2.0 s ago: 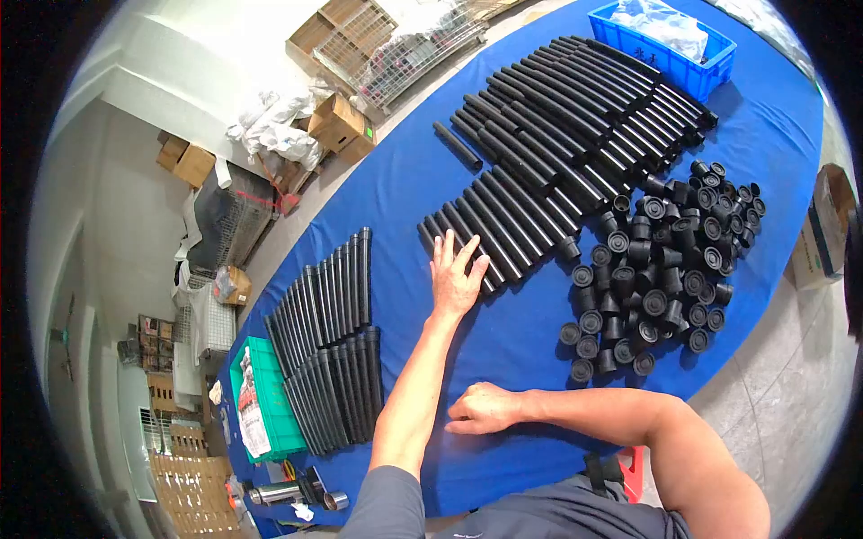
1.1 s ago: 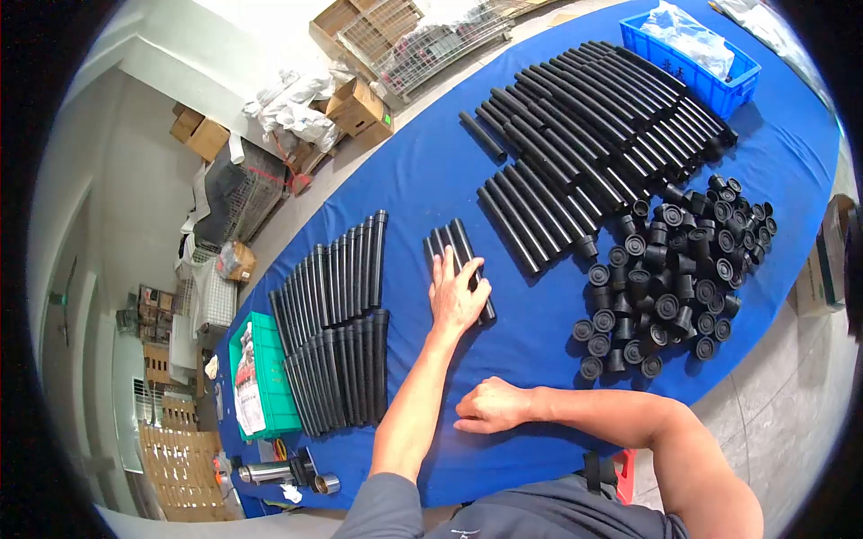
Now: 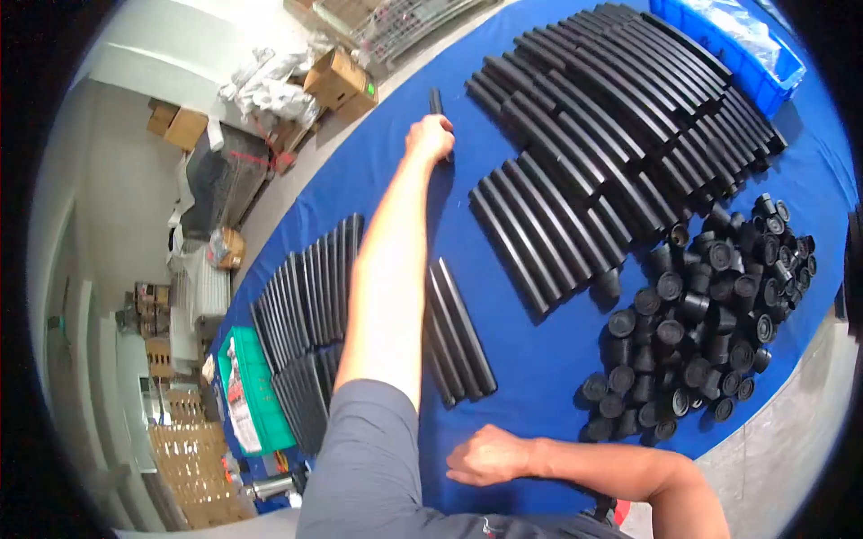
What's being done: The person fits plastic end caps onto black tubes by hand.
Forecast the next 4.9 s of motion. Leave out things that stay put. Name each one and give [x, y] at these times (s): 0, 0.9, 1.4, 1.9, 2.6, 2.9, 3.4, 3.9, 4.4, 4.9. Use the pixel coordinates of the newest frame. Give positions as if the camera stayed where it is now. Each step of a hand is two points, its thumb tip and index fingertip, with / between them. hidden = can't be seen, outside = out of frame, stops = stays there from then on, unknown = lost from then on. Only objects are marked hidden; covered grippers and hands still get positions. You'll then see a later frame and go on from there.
black tube: [440, 121] [408, 360] [417, 345] [424, 342] [424, 342] [424, 342] [424, 342] [411, 358] [413, 335] [413, 463]
black plastic end cap: [607, 284] [607, 284] [607, 284] [607, 284] [587, 314] [574, 332] [533, 396] [538, 385] stops
left hand: [446, 137]/[448, 129] [426, 382]/[404, 360] [466, 389]/[433, 366] [473, 384]/[436, 360] [470, 388]/[433, 362] [468, 388]/[431, 366] [471, 387]/[428, 363] [441, 392]/[419, 376] [423, 355]/[403, 331] [427, 474]/[406, 457]
right hand: [454, 475]/[468, 466] [463, 403]/[473, 356] [475, 376]/[477, 342] [512, 388]/[521, 373] [605, 289]/[618, 264] [548, 354]/[560, 320] [530, 417]/[516, 389] [480, 456]/[459, 439] [445, 477]/[450, 469] [452, 496]/[424, 467]

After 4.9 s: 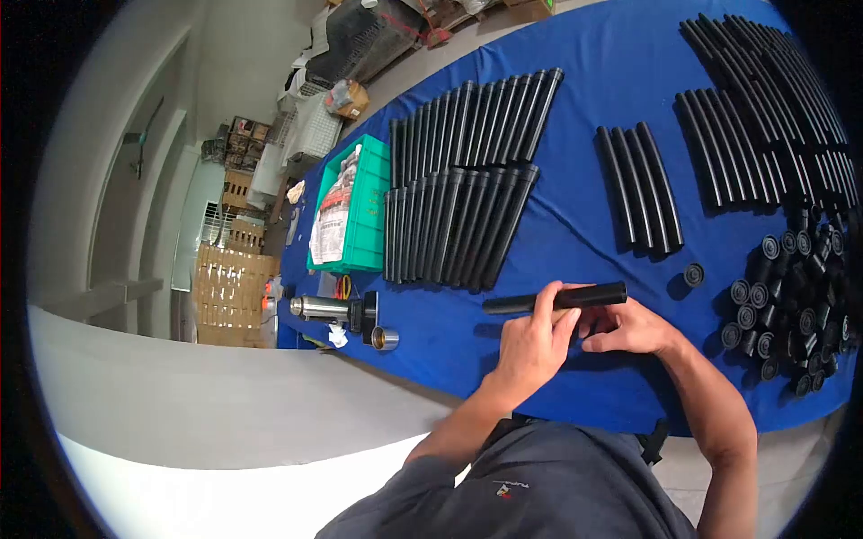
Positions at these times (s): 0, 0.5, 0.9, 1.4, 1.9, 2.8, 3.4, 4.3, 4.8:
black tube: [556, 299] [571, 316] [572, 323] [568, 344] [571, 347] [558, 328] [571, 340] [563, 328] [559, 322]
black plastic end cap: [693, 275] [693, 275] [693, 275] [693, 275] [693, 275] [693, 275] [693, 275] [691, 280] [601, 223]
left hand: [573, 312]/[556, 286] [570, 328]/[561, 312] [567, 329]/[565, 302] [561, 352]/[566, 339] [566, 364]/[578, 346] [537, 346]/[534, 343] [565, 351]/[556, 330] [693, 298]/[712, 258] [614, 240]/[619, 199]
right hand: [584, 350]/[566, 307] [580, 331]/[567, 303] [583, 340]/[568, 318] [582, 359]/[560, 338] [583, 359]/[564, 341] [584, 342]/[565, 317] [589, 353]/[561, 329] [581, 311]/[579, 303] [583, 312]/[574, 302]

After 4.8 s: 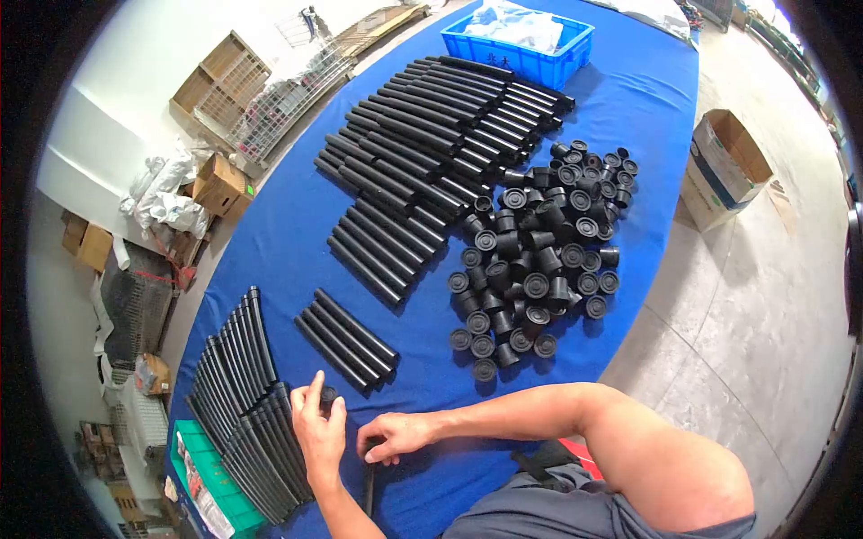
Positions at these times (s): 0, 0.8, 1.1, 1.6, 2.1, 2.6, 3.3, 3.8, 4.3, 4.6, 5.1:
black tube: [369, 474] [371, 457] [362, 489] [329, 517] [323, 494] [335, 483] [336, 484] [339, 477] stops
black plastic end cap: [328, 398] [354, 406] [354, 406] [360, 425] [367, 444] [367, 437] [368, 444] [382, 440] stops
left hand: [340, 404]/[321, 376] [362, 470]/[372, 476] [359, 483]/[368, 459] [342, 507]/[334, 494] [338, 478]/[327, 466] [349, 471]/[337, 461] [353, 469]/[343, 461] [348, 474]/[341, 452] [342, 479]/[333, 467] [341, 481]/[333, 469] [345, 484]/[332, 476]
right hand: [370, 459]/[363, 457] [377, 461]/[370, 448] [379, 481]/[373, 462] [357, 415]/[339, 405] [370, 456]/[353, 446] [367, 448]/[355, 437] [367, 455]/[354, 442] [377, 461]/[365, 444] [380, 455]/[368, 440] [378, 457]/[366, 443] [372, 459]/[367, 446]

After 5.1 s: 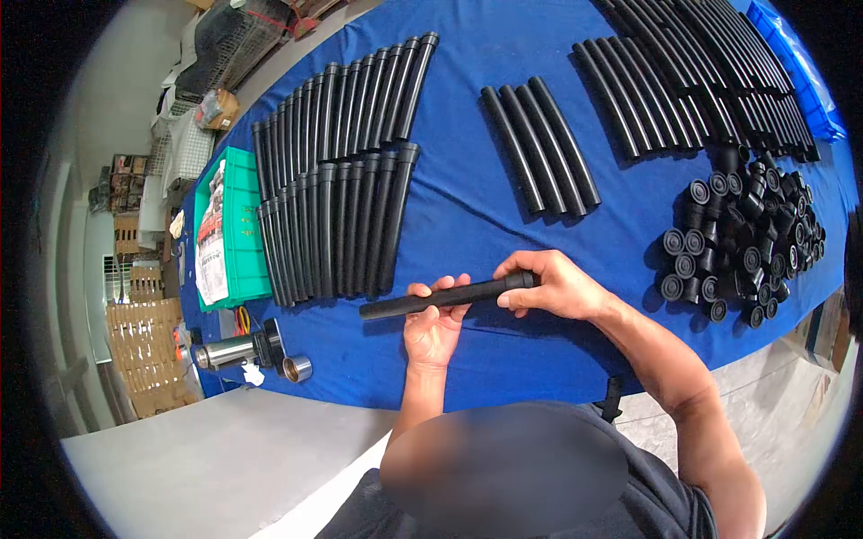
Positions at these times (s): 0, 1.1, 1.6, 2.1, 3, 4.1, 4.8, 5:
black plastic end cap: [520, 280] [516, 299] [517, 300] [517, 300] [508, 305] hidden hidden [513, 303]
left hand: [434, 312]/[423, 292] [438, 317]/[431, 298] [434, 316]/[431, 295] [444, 315]/[436, 293] stops
right hand: [499, 302]/[496, 280] [507, 316]/[501, 299] [501, 325]/[494, 298] [505, 321]/[496, 298] [499, 319]/[498, 297] [501, 318]/[499, 292] [497, 316]/[493, 287] [501, 322]/[493, 295]

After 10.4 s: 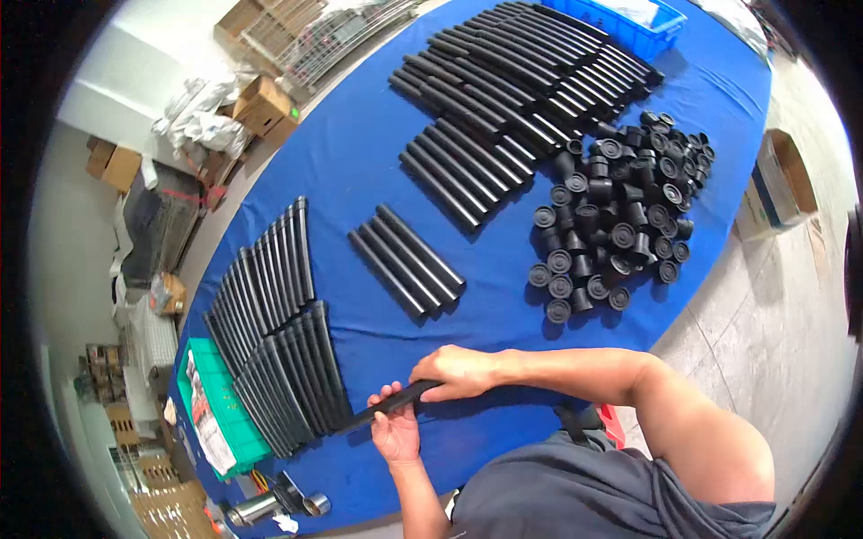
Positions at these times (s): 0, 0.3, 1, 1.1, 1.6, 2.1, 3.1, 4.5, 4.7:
black tube: [390, 403] [387, 406] [385, 406] [387, 409] [384, 406] [389, 415] [226, 343] [211, 332] [211, 331]
black plastic end cap: [430, 387] [430, 387] [428, 388] [433, 388] [429, 382] [438, 381] [221, 307] [202, 315] [203, 315]
left hand: [378, 417]/[376, 400] [378, 416]/[376, 399] [379, 415]/[374, 400] [381, 419]/[375, 404] [381, 414]/[375, 400] [368, 436]/[361, 422] [236, 367]/[225, 360] [220, 340]/[215, 338] [219, 337]/[214, 340]
right hand: [426, 402]/[418, 387] [433, 403]/[426, 386] [426, 402]/[418, 385] [430, 403]/[426, 389] [433, 399]/[418, 381] [434, 402]/[430, 393] [434, 402]/[407, 368] stops

